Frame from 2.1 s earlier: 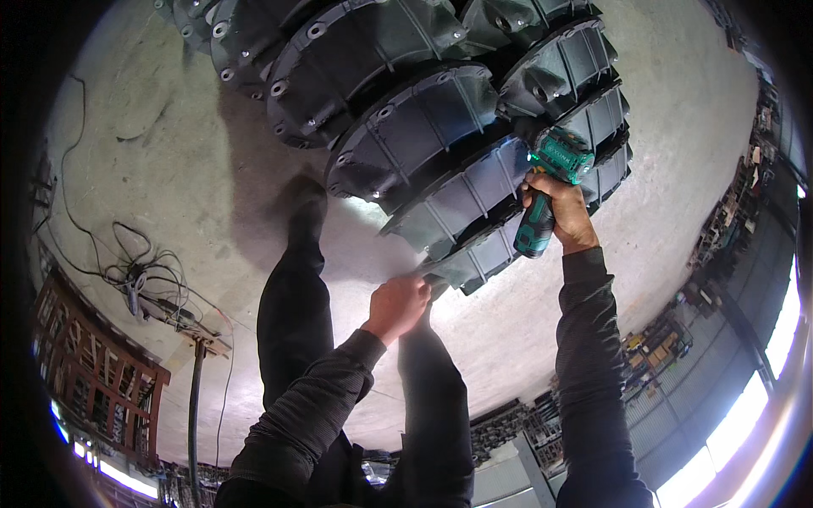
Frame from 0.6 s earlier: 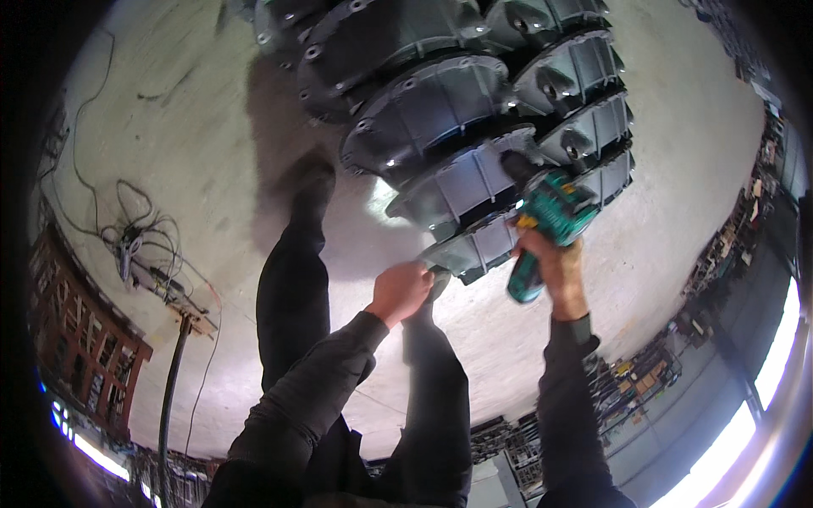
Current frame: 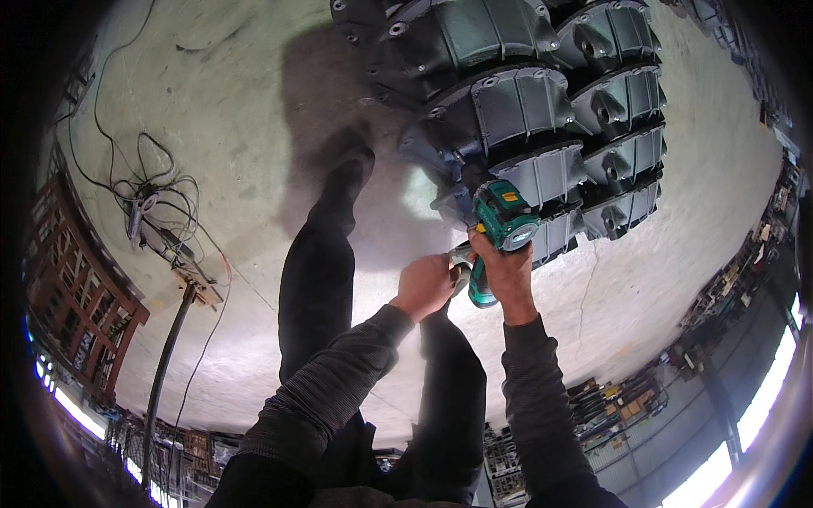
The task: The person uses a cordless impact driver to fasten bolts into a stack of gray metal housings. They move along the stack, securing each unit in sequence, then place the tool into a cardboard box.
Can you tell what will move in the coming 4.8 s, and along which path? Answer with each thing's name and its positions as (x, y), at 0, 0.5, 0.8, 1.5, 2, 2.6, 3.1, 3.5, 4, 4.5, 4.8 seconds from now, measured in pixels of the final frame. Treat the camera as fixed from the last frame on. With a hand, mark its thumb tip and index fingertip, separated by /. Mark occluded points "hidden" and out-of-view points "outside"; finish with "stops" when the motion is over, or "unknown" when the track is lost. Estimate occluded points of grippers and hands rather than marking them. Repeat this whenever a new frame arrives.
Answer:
green cordless impact driver: (502, 220) (504, 218) (501, 220) (497, 216) (506, 228) (486, 133) (496, 134) (493, 142) (486, 141) (462, 143) (536, 190)
left hand: (455, 268)/(446, 273) (452, 264)/(441, 270) (451, 262)/(441, 268) (449, 268)/(440, 268) (446, 253)/(435, 259) (441, 233)/(432, 241) (443, 224)/(434, 234) (446, 211)/(435, 220) (443, 201)/(436, 206) (406, 218)/(404, 223) (363, 212)/(366, 214)
right hand: (469, 239)/(475, 234) (474, 233)/(481, 232) (476, 232)/(481, 236) (478, 232)/(484, 235) (489, 247)/(504, 241) (452, 154)/(459, 152) (460, 157)/(467, 150) (459, 161)/(470, 158) (457, 161)/(463, 163) (449, 163)/(468, 164) (503, 195)/(509, 196)

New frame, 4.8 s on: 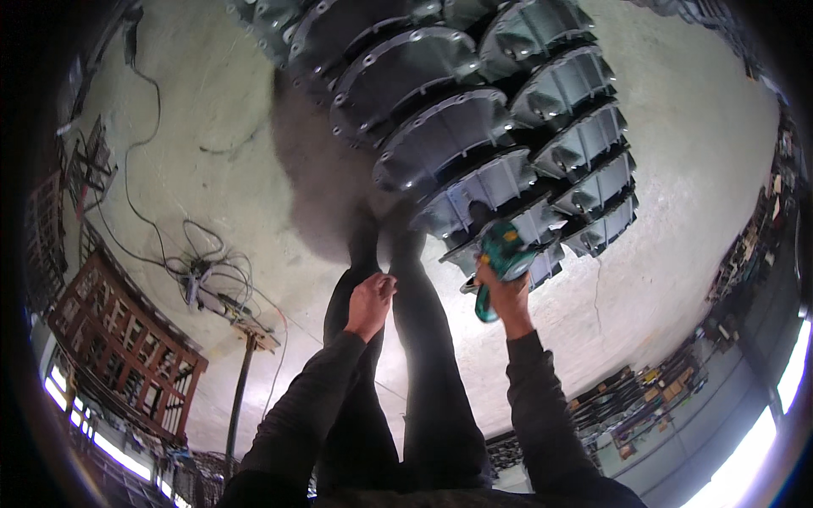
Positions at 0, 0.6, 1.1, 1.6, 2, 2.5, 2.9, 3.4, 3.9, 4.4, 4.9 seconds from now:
green cordless impact driver: (502, 254) (542, 165) (544, 160) (535, 157) (529, 155) (529, 166) (552, 183) (518, 104) stops
left hand: (390, 282)/(391, 282) (386, 290)/(388, 293) (397, 287)/(401, 289) (410, 288)/(413, 287) (408, 286)/(408, 285) (360, 252)/(363, 254) (322, 228)/(327, 228) (352, 197)/(347, 201) (359, 190)/(353, 195) (363, 185)/(356, 190) (369, 186)/(365, 194)
right hand: (478, 264)/(484, 261) (521, 173)/(521, 165) (523, 172)/(523, 163) (514, 169)/(516, 170) (507, 171)/(510, 172) (515, 182)/(517, 187) (529, 187)/(534, 179) (493, 113)/(496, 109) (501, 123)/(502, 122) (499, 120)/(502, 120) (497, 117)/(500, 116)

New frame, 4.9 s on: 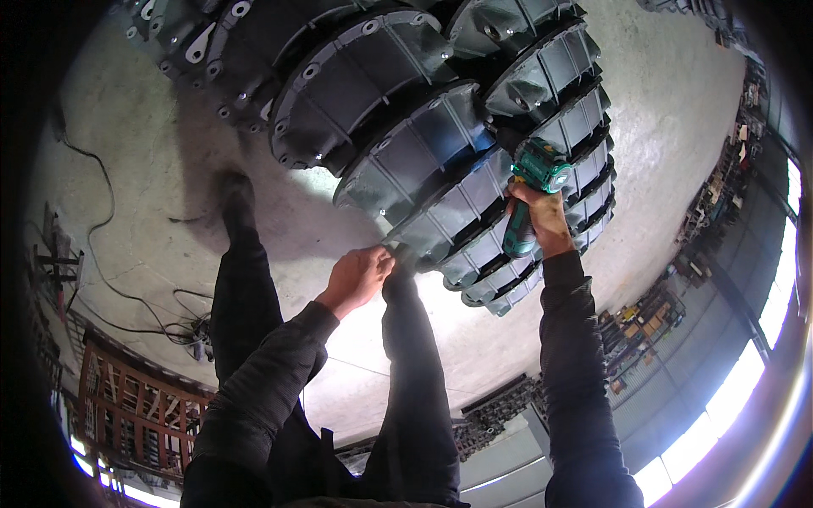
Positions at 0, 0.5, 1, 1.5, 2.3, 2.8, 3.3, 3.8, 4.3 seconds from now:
green cordless impact driver: (536, 173) (500, 256) (439, 260) (436, 261) (436, 263) (435, 259) (446, 264) (391, 221) (389, 228)
left hand: (389, 260)/(385, 266) (391, 262)/(386, 265) (380, 270)/(373, 270) (386, 276)/(378, 275) (384, 288)/(377, 284) (382, 286)/(376, 285) (361, 264)/(353, 264) (352, 257)/(344, 262) (352, 256)/(344, 260)
right hand: (513, 188)/(514, 182) (476, 276)/(479, 258) (414, 281)/(417, 273) (416, 276)/(421, 270) (413, 278)/(419, 266) (415, 281)/(420, 274) (429, 282)/(433, 271) (365, 248)/(370, 235) (360, 246)/(362, 238)

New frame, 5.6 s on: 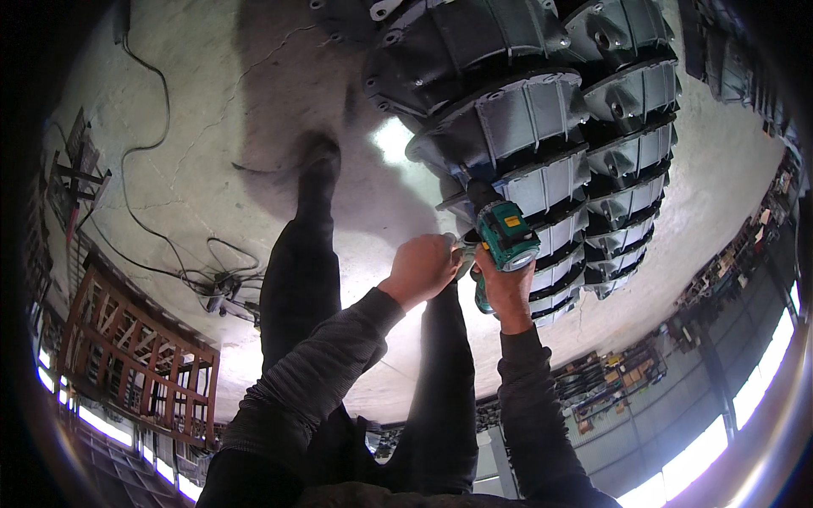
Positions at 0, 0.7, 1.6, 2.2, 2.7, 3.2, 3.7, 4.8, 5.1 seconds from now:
green cordless impact driver: (503, 239) (497, 231) (612, 202) (615, 185) (614, 184) (617, 179) (617, 176) (615, 97) (620, 88)
right hand: (478, 249)/(483, 249) (479, 245)/(484, 246) (586, 212)/(586, 200) (590, 190)/(592, 177) (593, 189)/(590, 185) (594, 187)/(592, 183) (594, 184)/(593, 179) (591, 100)/(589, 92) (599, 97)/(594, 93)

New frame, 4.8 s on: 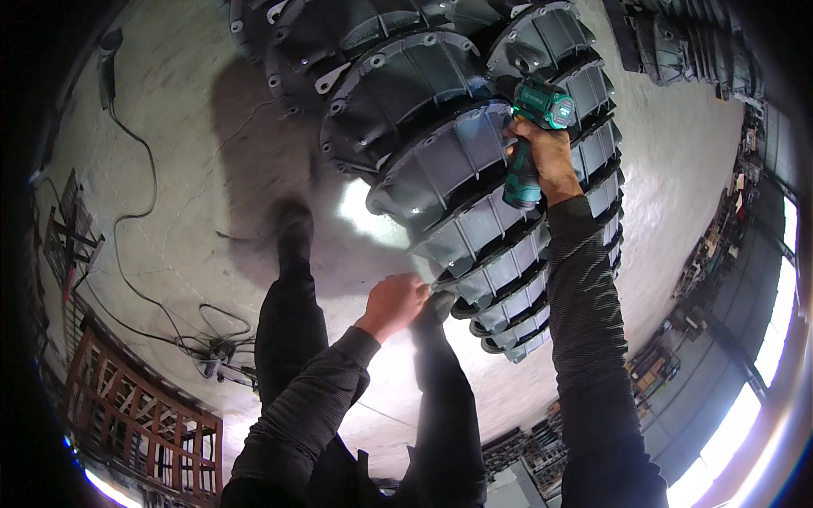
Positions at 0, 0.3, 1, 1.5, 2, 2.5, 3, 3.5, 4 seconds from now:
green cordless impact driver: (539, 113) (542, 104) (545, 100) (546, 101) (537, 154) (432, 175) (444, 190) (443, 176) (436, 177)
right hand: (516, 123)/(515, 116) (524, 118)/(521, 116) (527, 118)/(527, 117) (528, 118)/(526, 116) (514, 178)/(509, 168) (412, 205)/(414, 200) (416, 214)/(420, 204) (417, 203)/(419, 197) (417, 205)/(422, 197)

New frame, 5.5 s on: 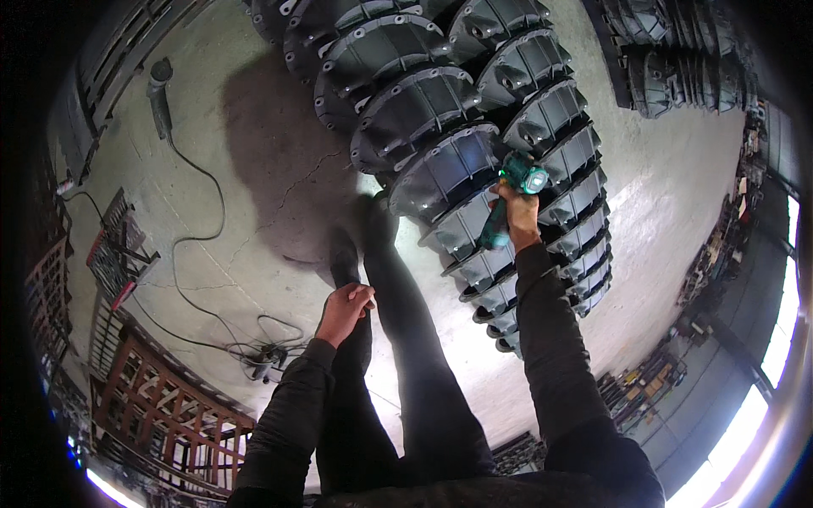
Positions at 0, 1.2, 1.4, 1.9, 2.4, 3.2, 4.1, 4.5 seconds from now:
green cordless impact driver: (520, 179) (518, 134) (519, 134) (519, 137) (518, 134) (435, 201) (424, 208) (428, 209)
left hand: (370, 288)/(372, 295) (368, 219)/(364, 226) (375, 217)/(370, 223) (389, 213)/(383, 223) (377, 208)/(369, 217) (361, 182)/(360, 188) (360, 153)/(360, 179) (352, 147)/(362, 175)
right hand: (499, 187)/(500, 179) (498, 145)/(500, 145) (500, 146)/(501, 145) (498, 147)/(500, 147) (499, 146)/(499, 143) (411, 214)/(418, 205) (400, 218)/(410, 215) (402, 220)/(411, 214)

